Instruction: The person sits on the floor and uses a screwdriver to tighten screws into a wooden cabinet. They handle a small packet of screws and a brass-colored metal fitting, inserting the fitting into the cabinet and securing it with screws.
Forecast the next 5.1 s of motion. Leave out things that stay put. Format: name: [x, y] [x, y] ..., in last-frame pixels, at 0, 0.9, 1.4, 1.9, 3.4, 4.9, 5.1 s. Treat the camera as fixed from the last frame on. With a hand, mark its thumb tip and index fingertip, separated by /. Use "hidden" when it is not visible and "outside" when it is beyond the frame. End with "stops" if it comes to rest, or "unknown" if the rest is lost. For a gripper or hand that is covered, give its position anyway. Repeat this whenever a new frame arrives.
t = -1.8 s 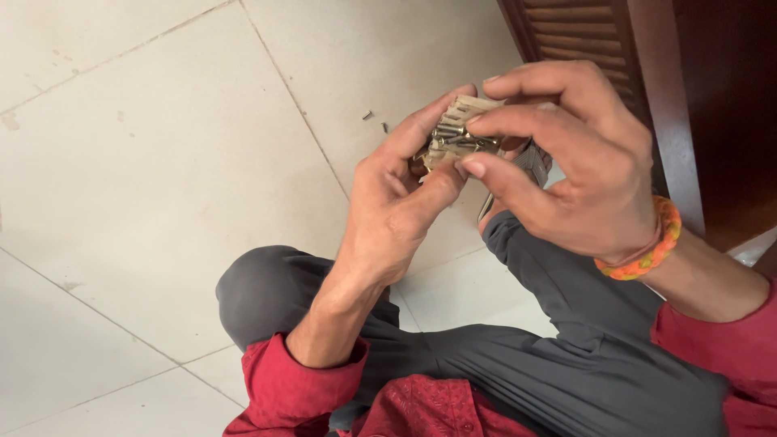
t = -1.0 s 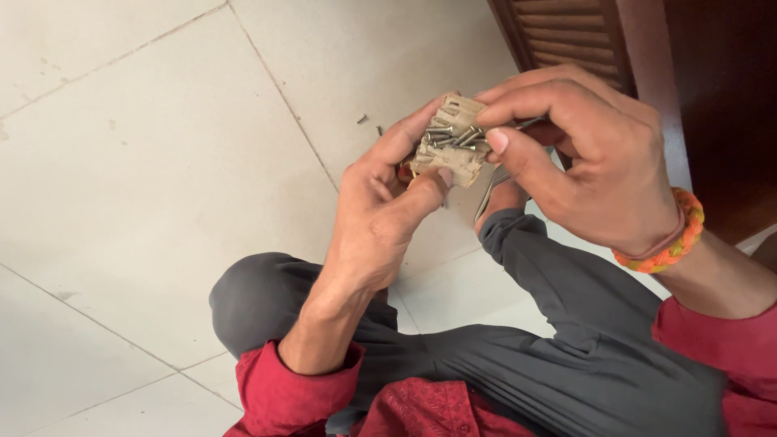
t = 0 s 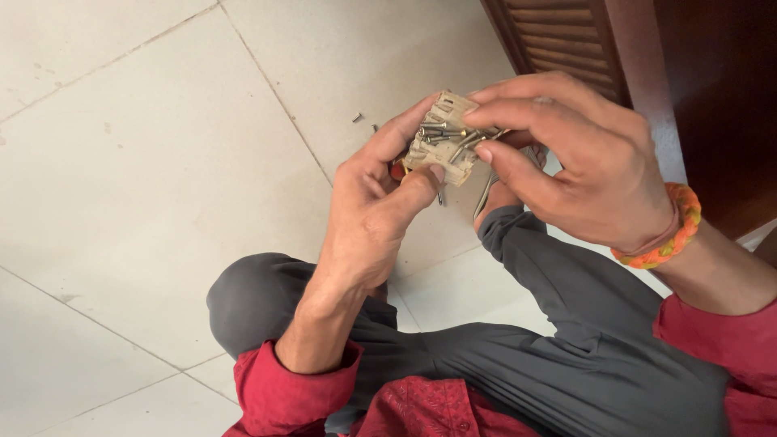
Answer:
small metal screw: hidden hidden hidden [460, 132] hidden [769, 191] [763, 179]
brass knob fitting: [399, 169] [404, 172] [405, 170] [404, 172] [407, 173] [329, 32] hidden
left hand: [436, 174]/[439, 99] [438, 179]/[443, 101] [439, 179]/[447, 101] [438, 180]/[445, 106] [441, 175]/[443, 104] [366, 34]/[358, 17] [316, 12]/[318, 21]
right hand: [486, 148]/[474, 115] [496, 134]/[478, 115] [473, 149]/[478, 119] [475, 142]/[488, 123] [457, 171]/[470, 153] outside/[772, 184] outside/[768, 166]

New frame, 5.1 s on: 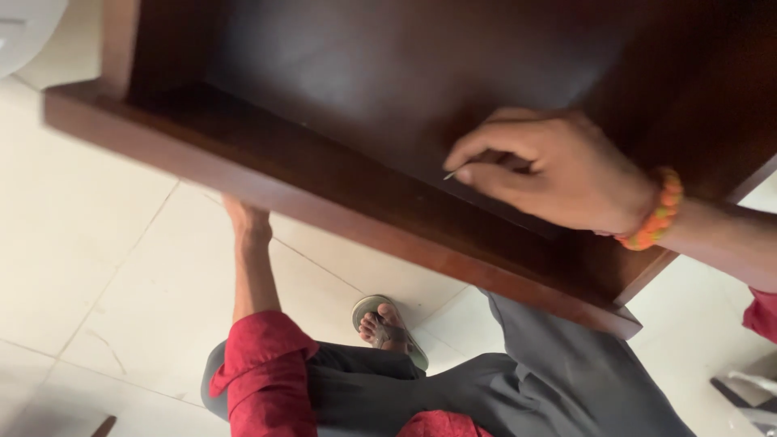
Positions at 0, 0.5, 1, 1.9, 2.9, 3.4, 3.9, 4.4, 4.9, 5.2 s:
small metal screw: [450, 175] [429, 164] [411, 168] [407, 151] [406, 152] [413, 153] [408, 156] [389, 168] [374, 178] [378, 177]
brass knob fitting: hidden hidden hidden [359, 211] hidden hidden hidden [376, 201] [371, 192] [366, 193]
left hand: [252, 172]/[258, 175] [305, 209]/[311, 196] [358, 219]/[370, 206] [349, 216]/[363, 201] [345, 236]/[349, 227] [334, 234]/[345, 227] [346, 243]/[349, 235] [361, 213]/[376, 189] [359, 211]/[374, 185] [356, 212]/[369, 184]
right hand: [469, 179]/[454, 162] [447, 162]/[431, 154] [430, 167]/[412, 157] [420, 153]/[410, 139] [415, 141]/[408, 145] [418, 148]/[411, 142] [419, 160]/[398, 143] [436, 247]/[400, 153] [423, 232]/[401, 158] [425, 232]/[406, 162]

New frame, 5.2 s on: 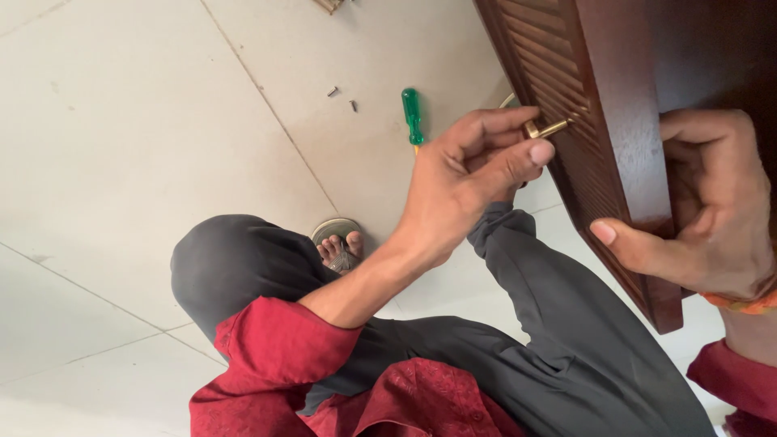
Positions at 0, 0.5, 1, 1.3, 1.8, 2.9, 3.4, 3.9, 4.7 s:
brass knob fitting: [545, 130] [547, 129] [544, 124] [545, 123] [547, 128] [552, 127] [543, 133] [551, 135] [560, 143]
left hand: [534, 151]/[535, 114] [540, 150]/[529, 108] [521, 137]/[526, 98] [528, 137]/[527, 106] [540, 152]/[531, 106] [529, 144]/[536, 109] [539, 142]/[528, 115] [553, 144]/[544, 117] [560, 160]/[555, 135]
right hand: [600, 222]/[658, 128] [604, 217]/[667, 133] [599, 215]/[663, 138] [600, 215]/[666, 150] [599, 218]/[669, 152] [602, 218]/[672, 166] [601, 214]/[670, 158] [604, 221]/[678, 166] [610, 230]/[682, 180]

